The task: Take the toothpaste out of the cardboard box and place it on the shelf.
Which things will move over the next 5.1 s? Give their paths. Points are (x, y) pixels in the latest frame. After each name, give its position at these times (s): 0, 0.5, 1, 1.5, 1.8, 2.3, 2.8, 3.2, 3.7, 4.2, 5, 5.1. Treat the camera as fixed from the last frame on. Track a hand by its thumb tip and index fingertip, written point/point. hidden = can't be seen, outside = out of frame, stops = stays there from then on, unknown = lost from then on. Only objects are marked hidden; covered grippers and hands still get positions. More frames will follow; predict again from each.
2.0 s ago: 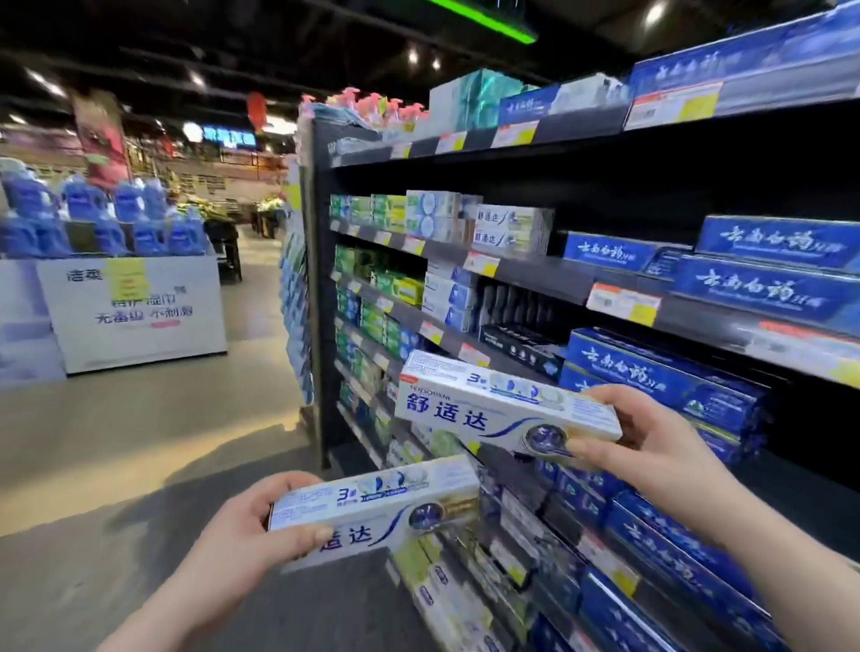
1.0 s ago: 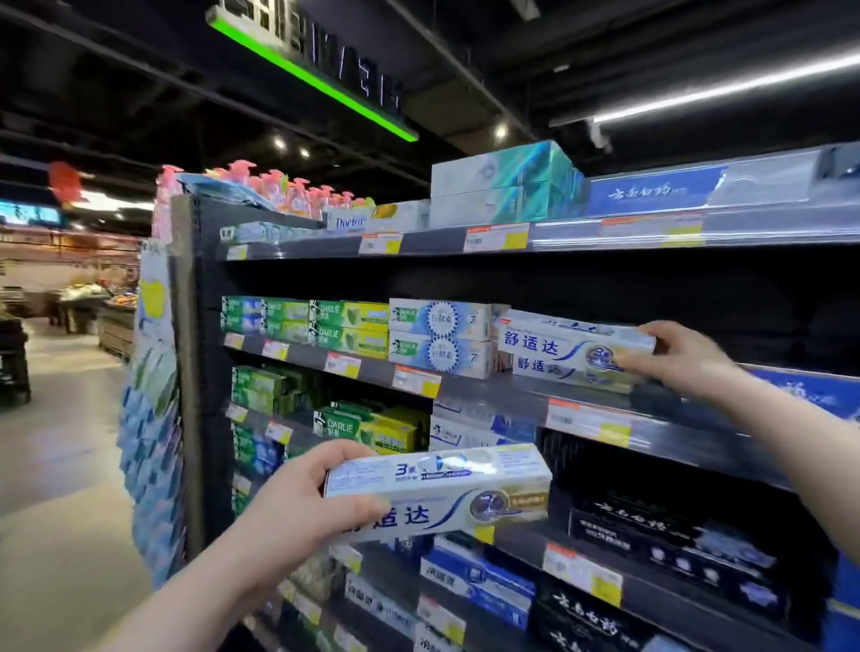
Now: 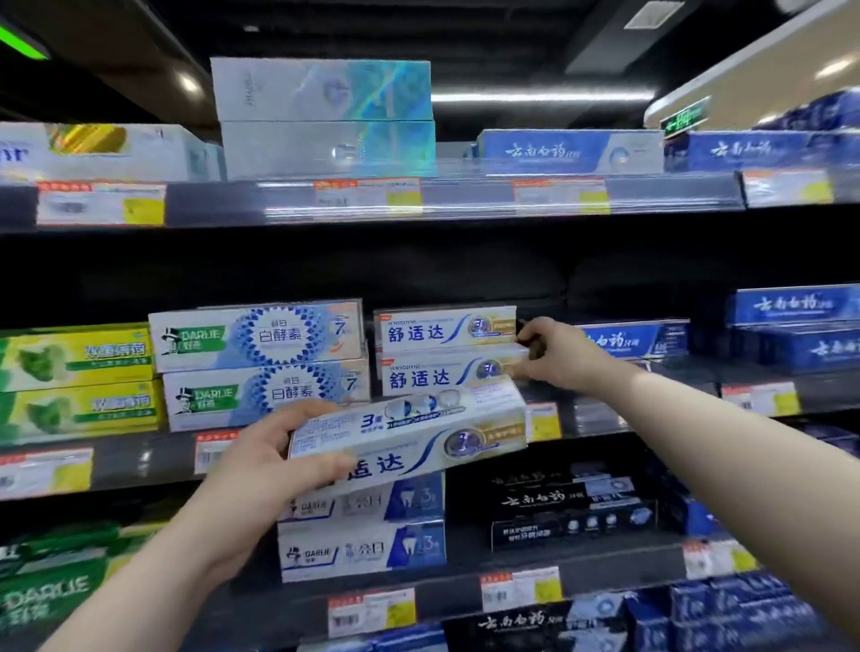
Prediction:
white Sensodyne toothpaste box: (410, 436) (476, 304) (476, 330) (463, 332) (465, 332) (469, 331) (465, 328) (460, 324) (459, 326) (464, 335) hidden hidden
left hand: (360, 475)/(353, 407) (431, 322)/(428, 295) (435, 324)/(414, 288) (410, 350)/(394, 319) (424, 348)/(385, 306) (421, 364)/(417, 343) (421, 363)/(420, 344) (435, 360)/(419, 339) (451, 348)/(400, 310) (540, 446)/(527, 414) unknown
right hand: (502, 371)/(518, 339) (590, 339)/(594, 316) (538, 351)/(534, 329) (511, 343)/(521, 357) (511, 347)/(520, 352) (514, 351)/(535, 373) (510, 350)/(530, 365) (503, 346)/(519, 358) (509, 347)/(520, 352) (621, 420)/(626, 381) unknown

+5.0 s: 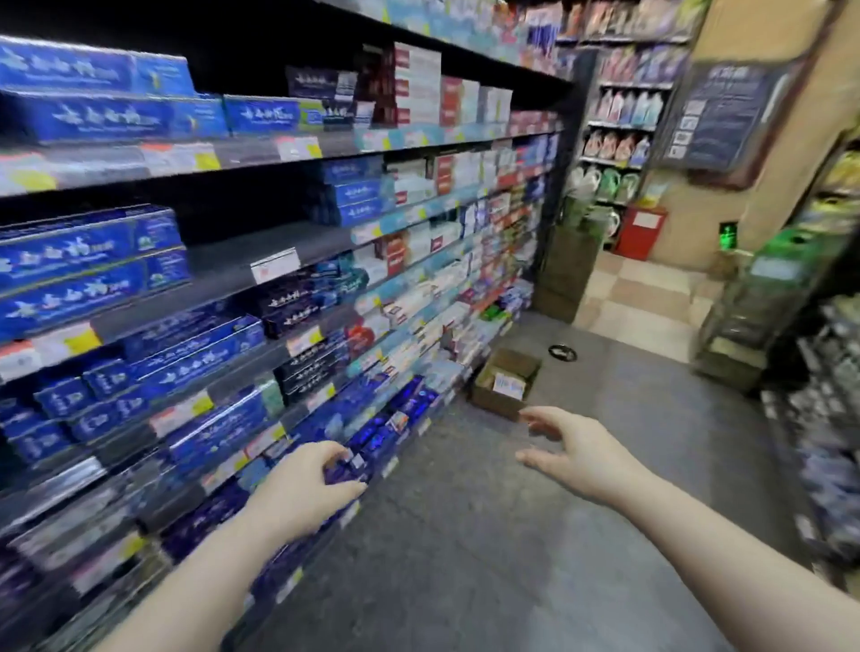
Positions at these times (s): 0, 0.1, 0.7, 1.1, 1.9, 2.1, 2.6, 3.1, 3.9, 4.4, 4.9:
white Sensodyne toothpaste box: hidden hidden (498, 383) (498, 383) (498, 383) (498, 383) (498, 383) (498, 383) (495, 387) (495, 375) (502, 355)
white Sensodyne toothpaste box: hidden hidden (505, 385) (505, 385) (505, 385) (505, 385) (505, 385) (505, 385) (505, 385) (505, 384) (513, 367)
left hand: (367, 476)/(352, 446) (417, 474)/(399, 445) (552, 388)/(533, 378) (597, 342)/(584, 339) (569, 300)/(556, 303) (555, 288)/(543, 290) (532, 314)/(525, 317) (525, 360)/(517, 362) (505, 390)/(495, 390) (511, 393)/(496, 394) (515, 376)/(505, 376)
right hand: (512, 457)/(515, 413) (562, 464)/(563, 422) (667, 405)/(668, 382) (697, 361)/(703, 347) (620, 282)/(611, 276) (602, 275)/(593, 271) (550, 299)/(540, 302) (519, 345)/(511, 347) (501, 379)/(489, 379) (505, 371)/(496, 369) (512, 352)/(504, 350)

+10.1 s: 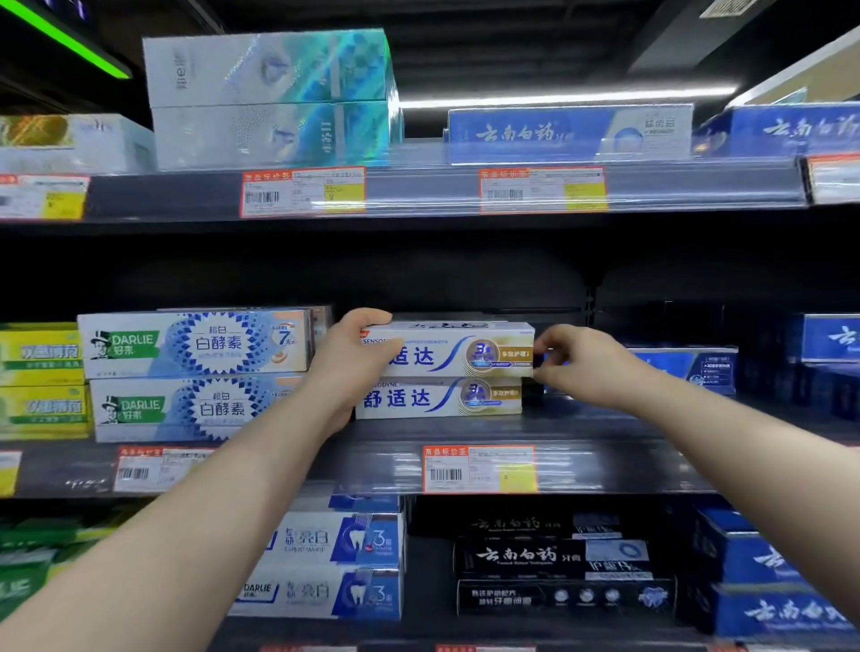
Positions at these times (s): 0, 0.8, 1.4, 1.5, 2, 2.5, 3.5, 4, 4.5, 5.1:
white Sensodyne toothpaste box: (447, 350) (438, 347) (437, 347) (429, 351) (429, 351) hidden hidden hidden hidden hidden
left hand: (398, 338)/(391, 312) (378, 367)/(377, 348) (414, 362)/(340, 295) (417, 358)/(345, 284) (612, 597)/(594, 505) unknown
right hand: (529, 369)/(529, 354) (498, 363)/(521, 386) (500, 364)/(508, 364) (506, 362)/(517, 340) (740, 596)/(744, 498) unknown

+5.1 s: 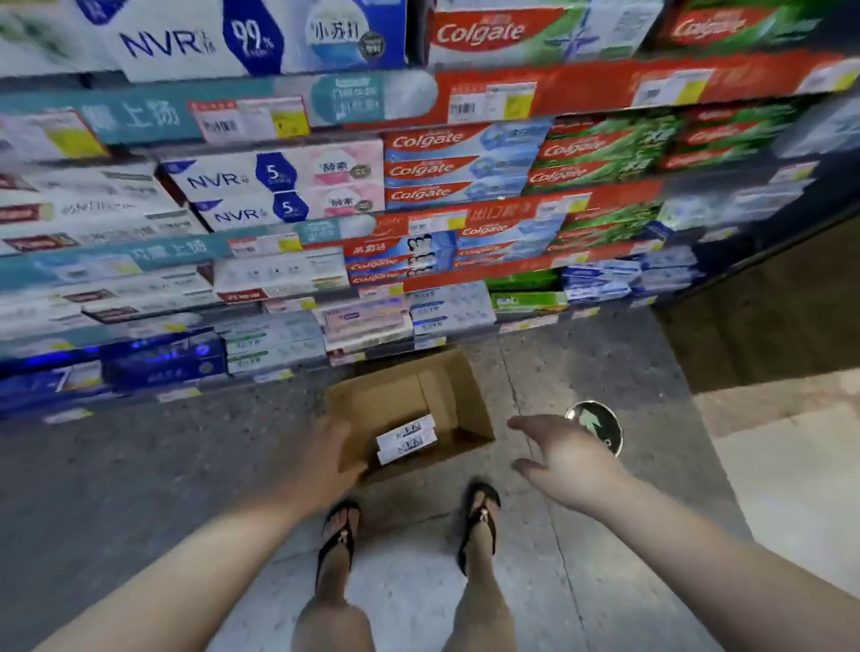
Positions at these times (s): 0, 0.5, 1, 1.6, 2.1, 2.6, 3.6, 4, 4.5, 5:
white Sensodyne toothpaste box: (406, 432) (406, 432) (406, 432) (405, 432) (420, 407) (419, 402) outside hidden hidden hidden
left hand: (367, 461)/(356, 430) (412, 473)/(397, 452) (396, 469)/(383, 445) (390, 458)/(373, 433) (391, 456)/(388, 431) (391, 462)/(390, 443) outside unknown
right hand: (512, 459)/(505, 421) (473, 411)/(466, 401) (431, 431)/(422, 415) (426, 438)/(415, 415) (441, 411)/(434, 394) (440, 409)/(432, 394) outside unknown

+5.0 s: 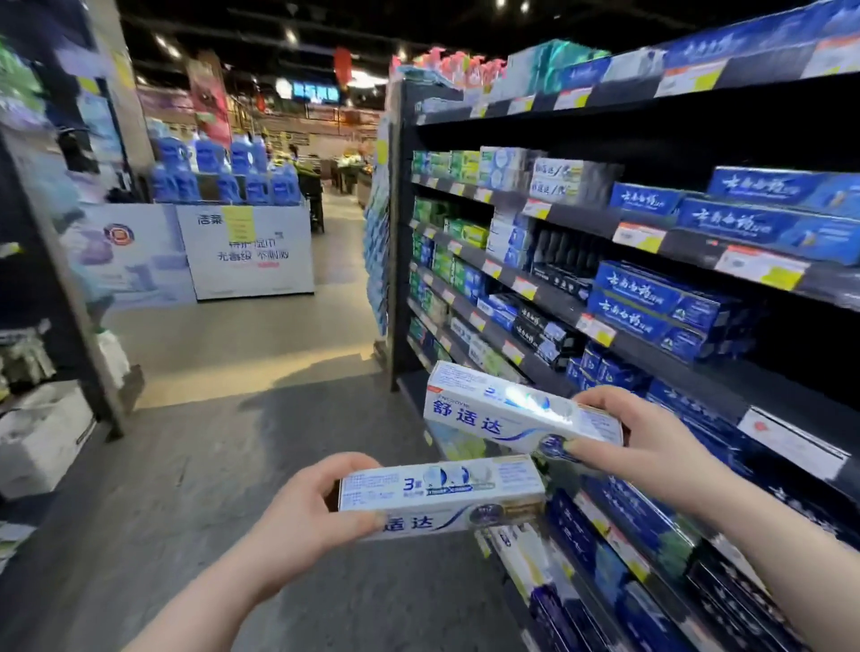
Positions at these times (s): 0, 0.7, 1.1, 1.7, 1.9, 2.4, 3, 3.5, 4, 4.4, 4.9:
white Sensodyne toothpaste box: (523, 418) (468, 236) (519, 167) (520, 176) (512, 176) (510, 177) (510, 177) (517, 180) (522, 182) (530, 187) (536, 191)
white Sensodyne toothpaste box: (441, 496) (420, 274) (465, 219) (490, 204) (493, 202) (513, 166) (547, 170) stops
left hand: (385, 529)/(392, 485) (398, 284)/(412, 273) (445, 227)/(457, 222) (474, 210)/(488, 204) (476, 206)/(495, 203) (500, 175)/(509, 165) (532, 166)/(545, 147) (521, 181)/(532, 170) (519, 179)/(516, 166) (520, 180)/(531, 162) (528, 177)/(536, 154)
right hand: (564, 438)/(563, 405) (500, 257)/(504, 242) (544, 180)/(556, 166) (552, 187)/(568, 175) (549, 191)/(558, 181) (572, 167)/(586, 164) (566, 185)/(584, 180) (557, 181)/(564, 192) (562, 181)/(567, 195) (562, 181)/(566, 195) (545, 178)/(591, 167)

